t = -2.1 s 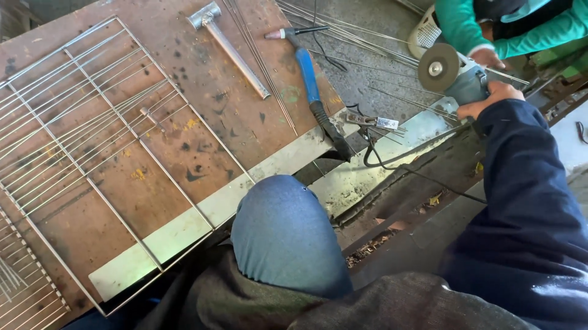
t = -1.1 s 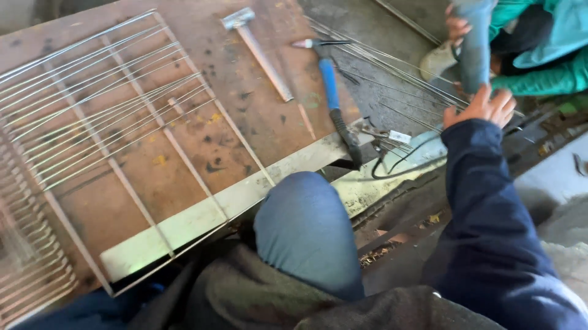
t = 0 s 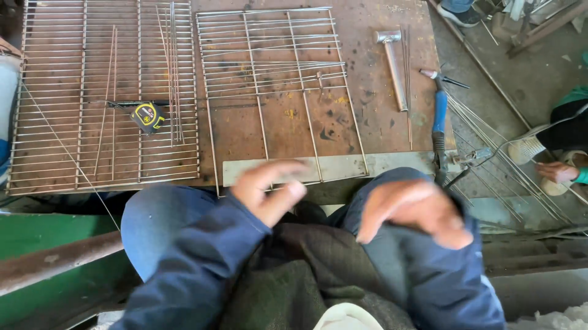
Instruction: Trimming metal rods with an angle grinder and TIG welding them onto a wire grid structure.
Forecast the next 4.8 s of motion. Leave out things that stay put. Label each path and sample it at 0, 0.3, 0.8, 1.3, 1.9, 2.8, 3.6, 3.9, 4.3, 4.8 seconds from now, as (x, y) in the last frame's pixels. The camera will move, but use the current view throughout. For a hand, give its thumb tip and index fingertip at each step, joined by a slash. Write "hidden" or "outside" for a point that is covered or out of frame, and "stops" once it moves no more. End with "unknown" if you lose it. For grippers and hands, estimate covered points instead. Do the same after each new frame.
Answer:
blue-handled TIG torch: (440, 110) (440, 110) (440, 110) (440, 110) (440, 110) (440, 110) (449, 103) (399, 113) (384, 117) (382, 115)
small metal spacer bolt: (320, 80) (320, 80) (320, 80) (320, 80) (328, 82) (340, 86) (340, 84) (342, 85) stops
partly built wire grid: (280, 94) (280, 94) (281, 97) (271, 104) (276, 98) stops
left hand: (295, 184)/(306, 168) (334, 200)/(354, 186) (304, 189)/(302, 179) (285, 200)/(283, 194) (320, 102)/(316, 104) (331, 97)/(330, 90) stops
right hand: (477, 230)/(382, 208) (417, 236)/(348, 229) (367, 134)/(370, 123) (391, 114)/(403, 104) (394, 116)/(396, 111) (402, 103)/(405, 96) (441, 119)/(440, 113) (400, 120)/(409, 108) (384, 126)/(392, 112) (380, 123)/(389, 110)

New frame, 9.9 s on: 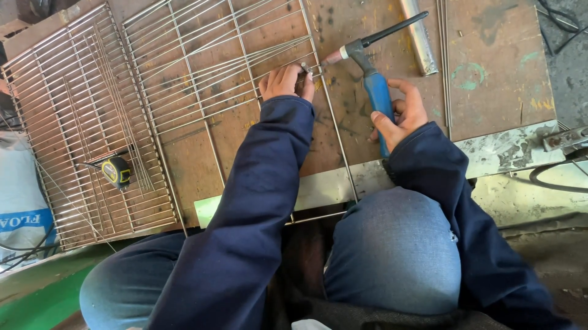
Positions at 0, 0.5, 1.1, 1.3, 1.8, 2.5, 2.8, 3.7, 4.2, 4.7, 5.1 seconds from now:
blue-handled TIG torch: (379, 95) (379, 95) (380, 95) (379, 95) (381, 94) (374, 86) stops
left hand: (309, 78)/(303, 73) (309, 79)/(302, 73) (308, 76)/(301, 74) (304, 72)/(296, 70) (304, 68)/(304, 63) (304, 67)/(301, 62) (304, 66)/(301, 61) (304, 66)/(301, 62) (300, 75)/(302, 63) (303, 66)/(302, 63) (304, 66)/(301, 63)
right hand: (378, 112)/(391, 82) (378, 113)/(391, 82) (378, 113)/(393, 82) (380, 112)/(394, 82) (377, 111)/(393, 84) (372, 101)/(385, 76) stops

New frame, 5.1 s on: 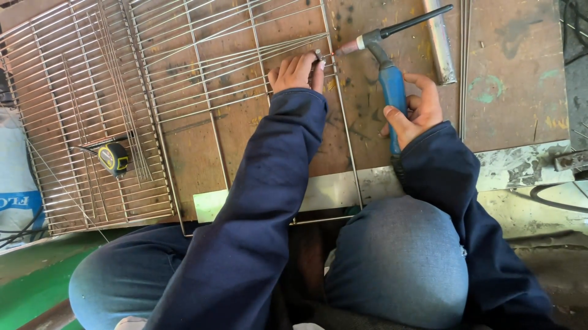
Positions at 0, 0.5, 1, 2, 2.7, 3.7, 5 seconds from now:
small metal spacer bolt: (319, 56) (318, 57) (316, 56) (311, 48) stops
left hand: (319, 63)/(316, 60) (317, 70)/(317, 58) (318, 62)/(315, 61) (313, 55)/(309, 53) (314, 55)/(311, 54) (315, 57)/(309, 54) (314, 55)/(307, 52)
right hand: (387, 106)/(405, 80) (387, 109)/(402, 80) (388, 105)/(405, 79) (389, 104)/(407, 79) (390, 96)/(407, 71) (386, 95)/(404, 65) (388, 96)/(407, 65)

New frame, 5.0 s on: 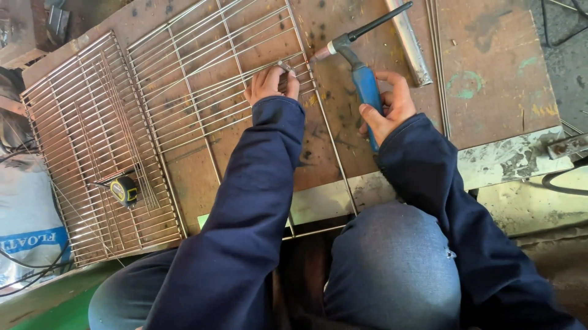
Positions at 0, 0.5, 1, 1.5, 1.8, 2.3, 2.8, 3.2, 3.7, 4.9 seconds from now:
blue-handled TIG torch: (367, 89) (367, 89) (367, 88) (369, 86) (392, 43) (365, 80) (364, 81) (368, 75) (361, 80) (359, 78)
right hand: (365, 105)/(378, 74) (365, 106)/(380, 75) (365, 106)/(380, 74) (368, 105)/(384, 74) (384, 69)/(407, 38) (361, 89)/(375, 67) (361, 94)/(374, 69) (365, 91)/(382, 66) (359, 91)/(371, 68) (360, 90)/(372, 68)

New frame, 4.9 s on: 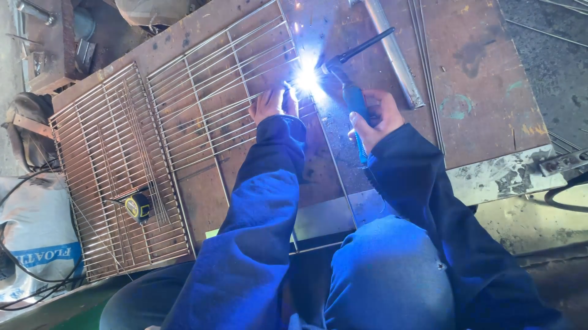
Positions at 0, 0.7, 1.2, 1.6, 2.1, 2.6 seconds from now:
small metal spacer bolt: (288, 86) (286, 86) (287, 86) (286, 85) (275, 80) (281, 74)
left hand: (291, 92)/(287, 90) (292, 93)/(287, 91) (290, 91)/(287, 90) (291, 90)/(288, 90) (283, 86)/(280, 85) (286, 81)/(285, 80)

